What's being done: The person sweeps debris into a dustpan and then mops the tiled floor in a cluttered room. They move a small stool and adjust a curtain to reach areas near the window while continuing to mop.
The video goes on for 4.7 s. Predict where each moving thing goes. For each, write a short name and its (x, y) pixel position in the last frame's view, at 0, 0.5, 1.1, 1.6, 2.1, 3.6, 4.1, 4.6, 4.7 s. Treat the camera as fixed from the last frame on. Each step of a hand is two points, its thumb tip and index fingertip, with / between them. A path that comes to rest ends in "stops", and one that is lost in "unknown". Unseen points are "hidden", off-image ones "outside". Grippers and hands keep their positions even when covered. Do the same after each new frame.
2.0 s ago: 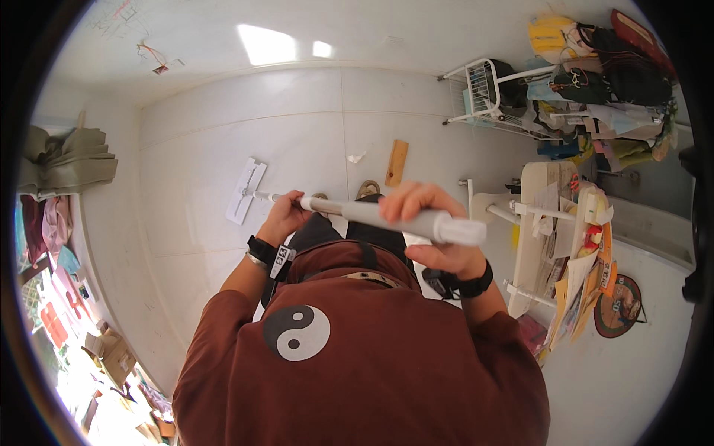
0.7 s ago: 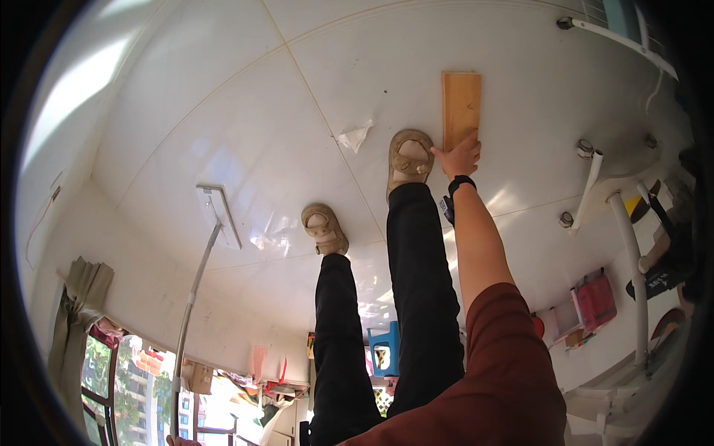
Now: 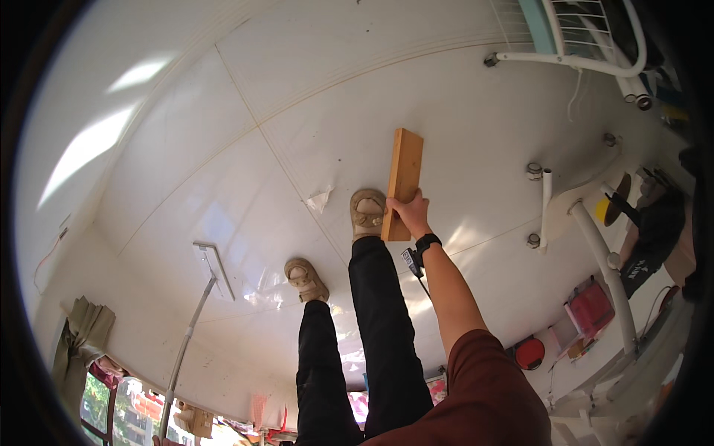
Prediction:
white flat mop: (182, 351) (185, 367) (176, 396) (200, 363) (192, 356) outside outside hidden hidden
wooden board: (403, 184) (437, 178) (506, 162) (480, 24) outside outside stops
left hand: (156, 443)/outside (168, 421)/(174, 427) (163, 413)/(165, 413) (196, 426)/(195, 421) (179, 419)/(181, 416) (232, 376)/(232, 375) (131, 360)/(135, 366) (187, 405)/(184, 400) (273, 436)/(277, 433)
right hand: (391, 198)/(415, 189) (421, 199)/(451, 175) (482, 174)/(515, 157) (467, 45)/(498, 37) (503, 18)/(524, 8) unknown

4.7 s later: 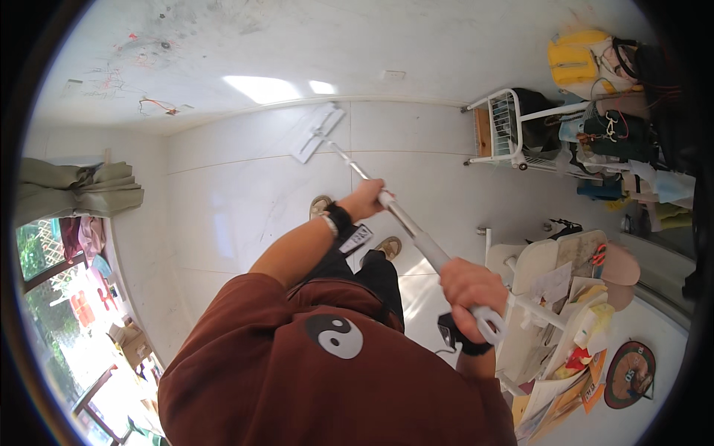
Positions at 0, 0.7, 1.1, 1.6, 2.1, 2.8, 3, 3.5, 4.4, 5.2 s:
white flat mop: (386, 198) (439, 190) (397, 226) (320, 368) (305, 269) (281, 267) (302, 342) (302, 410) (195, 316) (338, 431)
left hand: (383, 184)/(383, 186) (439, 180)/(440, 181) (410, 208)/(409, 208) (340, 343)/(338, 341) (341, 225)/(339, 226) (311, 225)/(310, 227) (328, 299)/(328, 295) (329, 375)/(328, 374) (210, 284)/(209, 285) (358, 402)/(358, 399)
right hand: (450, 310)/(462, 306) (455, 305)/(455, 312) (378, 350)/(376, 354) outside (278, 407)/(283, 408) (247, 366)/(250, 373) (276, 432)/(281, 436) outside (202, 383)/(204, 384) outside

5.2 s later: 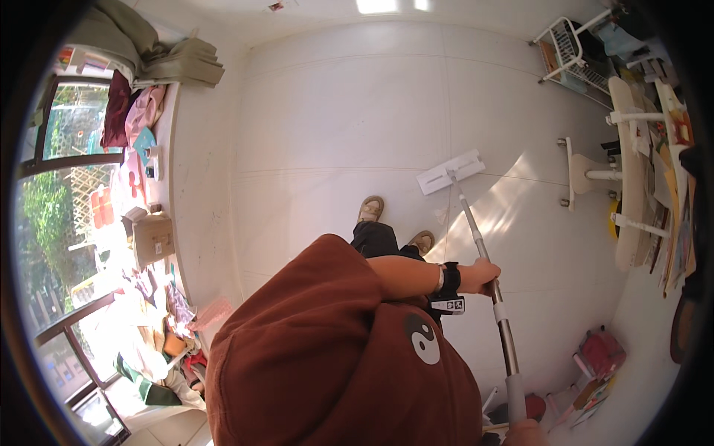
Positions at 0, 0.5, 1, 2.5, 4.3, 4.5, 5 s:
white flat mop: (494, 290) (263, 173) (351, 201) (389, 172) (387, 315) (495, 326) (530, 356)
left hand: (495, 269)/(492, 269) (277, 161)/(277, 163) (355, 190)/(355, 190) (389, 157)/(390, 159) (378, 283)/(376, 284) (481, 288)/(483, 289) (529, 316)/(528, 316)
right hand: (497, 432)/(506, 433) (258, 227)/(264, 220) (391, 289)/(403, 286) (440, 259)/(449, 262) (445, 388)/(453, 387) (542, 413)/(548, 412) outside

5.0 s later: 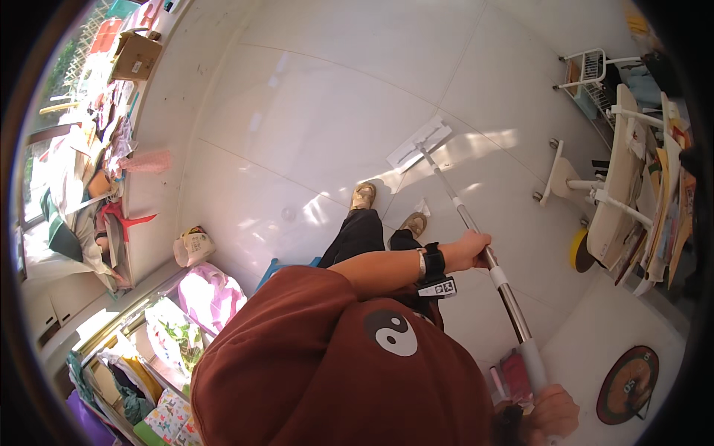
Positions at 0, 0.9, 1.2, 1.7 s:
white flat mop: (491, 262) (361, 185) (394, 144) outside
left hand: (487, 237)/(484, 238) (377, 171)/(380, 173) (402, 139)/(402, 139) (377, 13)/(377, 16)
right hand: (530, 433)/(538, 427) (446, 313)/(466, 313) (566, 328)/(577, 322) (519, 43)/(521, 26)

